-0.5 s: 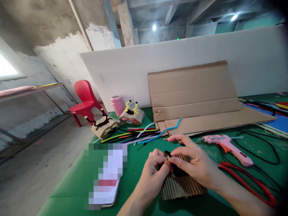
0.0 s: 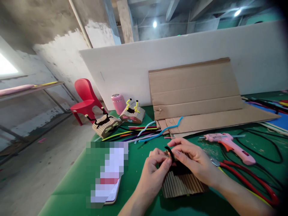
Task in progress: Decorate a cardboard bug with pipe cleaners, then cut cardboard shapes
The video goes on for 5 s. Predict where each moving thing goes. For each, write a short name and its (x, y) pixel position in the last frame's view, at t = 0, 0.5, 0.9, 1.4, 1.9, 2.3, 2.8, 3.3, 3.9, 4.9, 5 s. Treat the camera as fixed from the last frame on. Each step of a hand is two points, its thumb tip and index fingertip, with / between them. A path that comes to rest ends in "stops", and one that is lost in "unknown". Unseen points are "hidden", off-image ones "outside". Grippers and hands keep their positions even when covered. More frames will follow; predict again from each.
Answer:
corrugated cardboard bug body: (183, 176) (182, 176) (182, 174) (184, 181) (185, 180) (185, 180) (186, 181) (187, 182) (187, 182) (188, 185) (188, 185)
black pipe cleaner antenna: (171, 154) (169, 152) (169, 157) (171, 160) (164, 162) (163, 166) (162, 165) (165, 164) (165, 167) (171, 166) (171, 166)
left hand: (172, 157)/(175, 169) (170, 158)/(173, 168) (173, 166)/(174, 170) (177, 172)/(178, 176) (176, 172)/(175, 175) (178, 170)/(177, 177) (177, 171)/(178, 176) (177, 171)/(176, 175) (168, 167)/(170, 171) (170, 164)/(167, 175) (170, 164)/(168, 176)
right hand: (175, 153)/(172, 162) (173, 155)/(171, 158) (174, 159)/(172, 167) (175, 167)/(172, 167) (172, 167)/(171, 168) (173, 171)/(171, 172) (171, 170)/(173, 172) (175, 155)/(169, 161) (185, 157)/(186, 163) (175, 164)/(178, 174) (175, 164)/(178, 174)

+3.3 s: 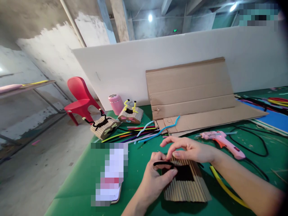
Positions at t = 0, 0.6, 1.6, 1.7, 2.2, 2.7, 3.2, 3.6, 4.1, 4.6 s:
black pipe cleaner antenna: (164, 163) (165, 167) (170, 165) (170, 165) (166, 168) (167, 166) (168, 165) stops
left hand: (176, 169)/(175, 173) (168, 168)/(170, 170) (169, 164)/(167, 174) (169, 164)/(167, 175) (174, 174)/(169, 170) (177, 173)/(177, 176) (177, 173)/(178, 176) (178, 174)/(177, 175) (177, 175)/(177, 171) (179, 167)/(182, 167)
right hand: (174, 156)/(168, 161) (183, 158)/(184, 162) (174, 164)/(177, 173) (174, 164)/(177, 173) (180, 155)/(173, 158) (177, 167)/(176, 170) (178, 167)/(177, 171) (178, 169)/(178, 172) (189, 157)/(181, 157) (187, 158)/(180, 159)

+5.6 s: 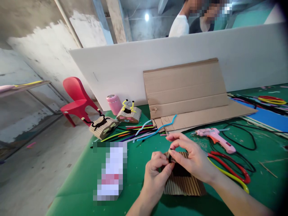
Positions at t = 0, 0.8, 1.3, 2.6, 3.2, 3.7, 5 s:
corrugated cardboard bug body: (182, 175) (178, 175) (176, 171) (179, 169) stops
black pipe cleaner antenna: (170, 158) (170, 157) (169, 154) (165, 156) stops
left hand: (173, 164)/(172, 173) (170, 172)/(171, 165) (169, 163)/(172, 165) (162, 162)/(166, 162) (169, 136)/(172, 137) (152, 130)/(153, 134) (171, 167)/(171, 162)
right hand: (172, 152)/(172, 155) (180, 159)/(174, 156) (176, 159)/(171, 157) (188, 145)/(180, 140) (184, 123)/(170, 121) (189, 121)/(176, 120) (177, 155)/(172, 153)

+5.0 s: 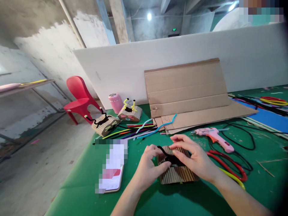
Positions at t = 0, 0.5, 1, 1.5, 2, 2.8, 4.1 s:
left hand: (169, 164)/(169, 159) (168, 159)/(171, 165) (170, 160)/(171, 168) (168, 164)/(168, 166) (168, 161)/(167, 165) (169, 158)/(170, 160) (169, 157)/(169, 160)
right hand: (176, 152)/(170, 150) (170, 156)/(167, 159) (171, 156)/(170, 161) (175, 154)/(168, 154) (172, 158)/(168, 160) (174, 152)/(168, 150) (169, 147)/(169, 150)

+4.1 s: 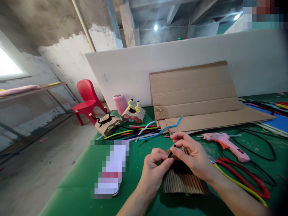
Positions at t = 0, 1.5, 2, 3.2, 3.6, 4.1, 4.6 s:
left hand: (173, 160)/(173, 164) (171, 165)/(173, 170) (172, 166)/(174, 168) (174, 160)/(173, 169) (173, 160)/(173, 170) (174, 161)/(173, 169) (166, 159)/(172, 162)
right hand: (173, 149)/(173, 153) (175, 160)/(175, 165) (176, 155)/(171, 157) (172, 150)/(172, 155) (174, 151)/(171, 154) (171, 148)/(168, 155) (177, 162)/(174, 161)

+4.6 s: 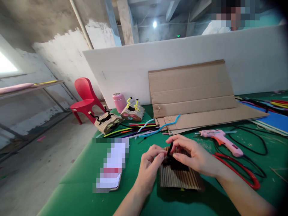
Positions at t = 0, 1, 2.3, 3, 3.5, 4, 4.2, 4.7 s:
short black pipe cleaner: hidden hidden (185, 140) (192, 136) (182, 141) (175, 144) stops
short pink pipe cleaner piece: (165, 134) (165, 134) (165, 134) (165, 134) (165, 134) (164, 129) (165, 127) (172, 111)
left hand: (164, 154)/(169, 158) (170, 165)/(166, 153) (153, 148)/(155, 149) (160, 153)/(164, 149) (162, 156)/(166, 151) (161, 155)/(165, 150) (160, 154)/(164, 149) (159, 153)/(162, 149)
right hand: (175, 156)/(172, 156) (183, 141)/(177, 139) (181, 130)/(182, 135) (188, 137)/(182, 138) (176, 133)/(172, 135) (163, 127)/(161, 127) (165, 128)/(163, 128) (173, 112)/(169, 116)

